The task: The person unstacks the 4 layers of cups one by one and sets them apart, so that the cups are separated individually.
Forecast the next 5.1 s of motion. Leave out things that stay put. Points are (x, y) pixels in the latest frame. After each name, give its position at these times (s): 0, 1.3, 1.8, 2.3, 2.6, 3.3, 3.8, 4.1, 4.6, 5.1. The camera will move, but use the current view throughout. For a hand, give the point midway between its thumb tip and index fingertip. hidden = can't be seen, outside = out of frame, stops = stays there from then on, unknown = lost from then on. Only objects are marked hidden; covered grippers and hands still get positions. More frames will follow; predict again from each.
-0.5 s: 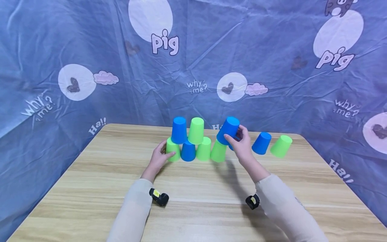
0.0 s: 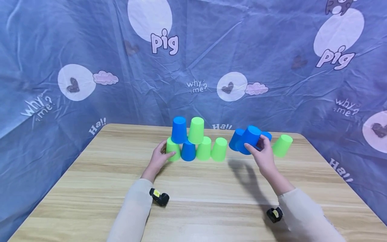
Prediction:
blue plastic cup: (249, 139) (297, 154) (304, 157) (307, 159) stops
right hand: (257, 139) (308, 154) (318, 157) (321, 161) (319, 161) (322, 158) (326, 145) (323, 137) (300, 124) (273, 114)

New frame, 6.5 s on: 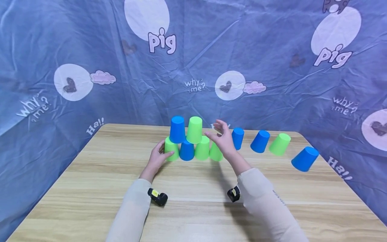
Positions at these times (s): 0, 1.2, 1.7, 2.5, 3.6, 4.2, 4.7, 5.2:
green plastic cup: (194, 130) (194, 130) (195, 129) (210, 125) (246, 135) (265, 145) (277, 151) (280, 153)
right hand: (215, 126) (200, 128) (199, 128) (215, 124) (253, 134) (274, 144) (287, 149) unknown

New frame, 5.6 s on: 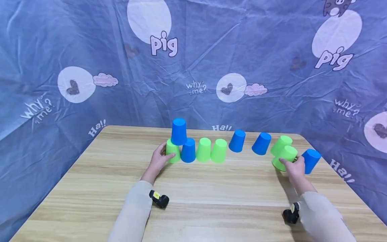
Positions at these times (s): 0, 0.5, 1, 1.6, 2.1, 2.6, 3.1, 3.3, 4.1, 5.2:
right hand: (296, 158) (297, 158) (297, 153) (297, 139) (282, 120) (243, 109) (216, 112) (207, 115) (187, 126) (183, 128)

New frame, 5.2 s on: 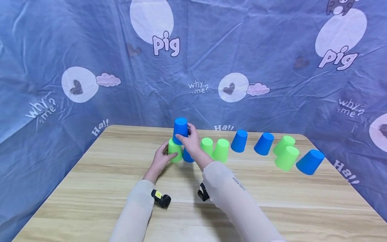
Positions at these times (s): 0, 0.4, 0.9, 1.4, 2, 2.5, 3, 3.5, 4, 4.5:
blue plastic cup: (180, 131) (182, 131) (188, 127) (206, 127) (233, 132) (252, 138) (262, 143) (260, 149) (258, 153) (260, 153)
right hand: (185, 128) (186, 127) (194, 124) (213, 124) (240, 130) (260, 136) (271, 141) (269, 147) (268, 151) (270, 152)

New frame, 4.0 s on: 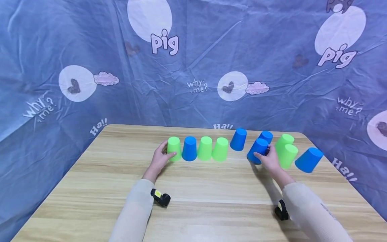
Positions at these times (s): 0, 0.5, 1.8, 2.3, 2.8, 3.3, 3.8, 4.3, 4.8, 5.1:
green plastic cup: (220, 149) (220, 149) (220, 149) (220, 149) (220, 149) (220, 150) (220, 150) (220, 150) (223, 152) (228, 153)
right hand: (267, 149) (269, 150) (268, 130) (248, 132) (228, 142) (227, 143) (226, 146) (227, 147) (230, 149) (235, 149)

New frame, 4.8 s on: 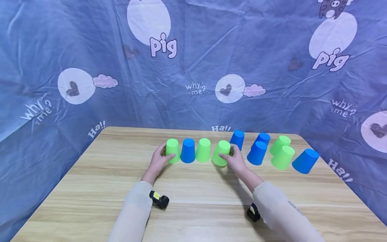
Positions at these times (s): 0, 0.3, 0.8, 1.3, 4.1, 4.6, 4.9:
green plastic cup: (221, 153) (227, 154) (239, 161) (258, 169) (328, 177) (322, 179) (322, 179)
right hand: (228, 150) (233, 151) (247, 159) (267, 167) (342, 171) (347, 160) (343, 151)

